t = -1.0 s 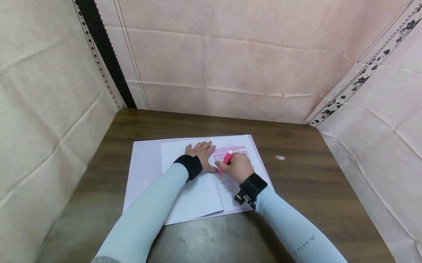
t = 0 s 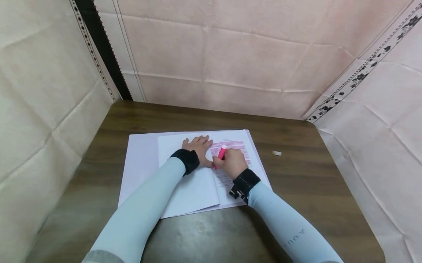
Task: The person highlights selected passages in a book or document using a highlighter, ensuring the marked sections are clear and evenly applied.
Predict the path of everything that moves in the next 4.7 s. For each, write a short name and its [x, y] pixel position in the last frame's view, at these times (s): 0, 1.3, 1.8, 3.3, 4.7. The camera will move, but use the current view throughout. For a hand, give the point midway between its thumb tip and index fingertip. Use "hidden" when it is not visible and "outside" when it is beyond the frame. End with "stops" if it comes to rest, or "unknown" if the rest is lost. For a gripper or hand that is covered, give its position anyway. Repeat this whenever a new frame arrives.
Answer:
pink highlighter: [220, 156] [223, 154] [225, 153] [232, 153] [239, 151]
right hand: [215, 161] [218, 159] [220, 159] [227, 157] [233, 156]

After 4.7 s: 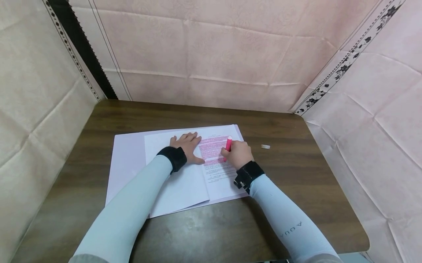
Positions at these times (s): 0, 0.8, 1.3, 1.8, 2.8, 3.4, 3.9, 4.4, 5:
pink highlighter: [228, 147] [232, 147] [236, 146] [239, 145] [243, 144] [242, 143] [213, 151] stops
right hand: [222, 152] [227, 151] [231, 151] [233, 150] [238, 150] [236, 150] [207, 158] stops

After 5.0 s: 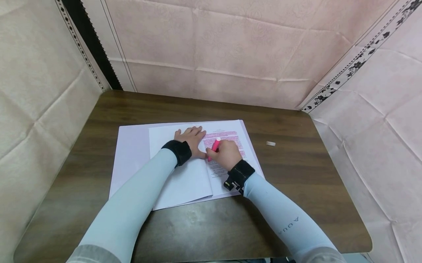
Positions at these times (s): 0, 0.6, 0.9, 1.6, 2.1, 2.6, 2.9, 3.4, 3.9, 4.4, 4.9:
pink highlighter: [214, 148] [215, 147] [216, 147] [219, 147] [221, 146] [223, 146] [225, 146] [228, 145] [230, 145] [233, 144] [236, 144]
right hand: [209, 154] [210, 153] [211, 153] [213, 153] [216, 152] [217, 152] [219, 152] [222, 151] [225, 151] [228, 150] [230, 149]

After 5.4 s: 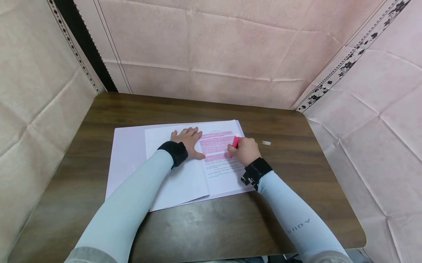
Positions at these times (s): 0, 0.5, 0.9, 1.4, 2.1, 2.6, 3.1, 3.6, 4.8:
pink highlighter: [235, 144] [236, 143] [239, 143] [242, 142] [245, 142] [244, 141] [218, 148] stops
right hand: [228, 149] [231, 149] [233, 148] [236, 148] [240, 148] [239, 148] [211, 153] [206, 154] [210, 153]

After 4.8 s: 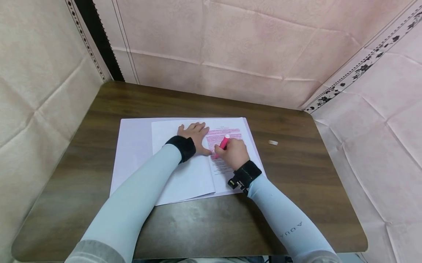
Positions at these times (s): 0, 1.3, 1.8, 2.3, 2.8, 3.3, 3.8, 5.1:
pink highlighter: [223, 145] [232, 143] [234, 143] [237, 143] [238, 142] [240, 142] [243, 142] [251, 141]
right hand: [216, 150] [226, 148] [228, 149] [230, 149] [232, 148] [234, 148] [237, 147] [245, 146]

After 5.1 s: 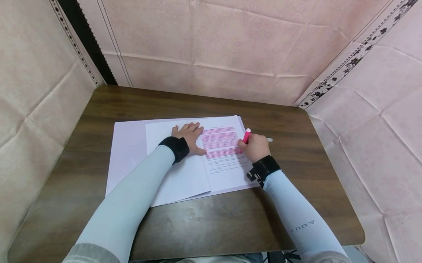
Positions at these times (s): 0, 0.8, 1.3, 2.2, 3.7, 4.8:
pink highlighter: [245, 139] [248, 138] [220, 143] [213, 146] [217, 145] [224, 144]
right hand: [239, 144] [242, 145] [215, 147] [207, 152] [212, 150] [218, 150]

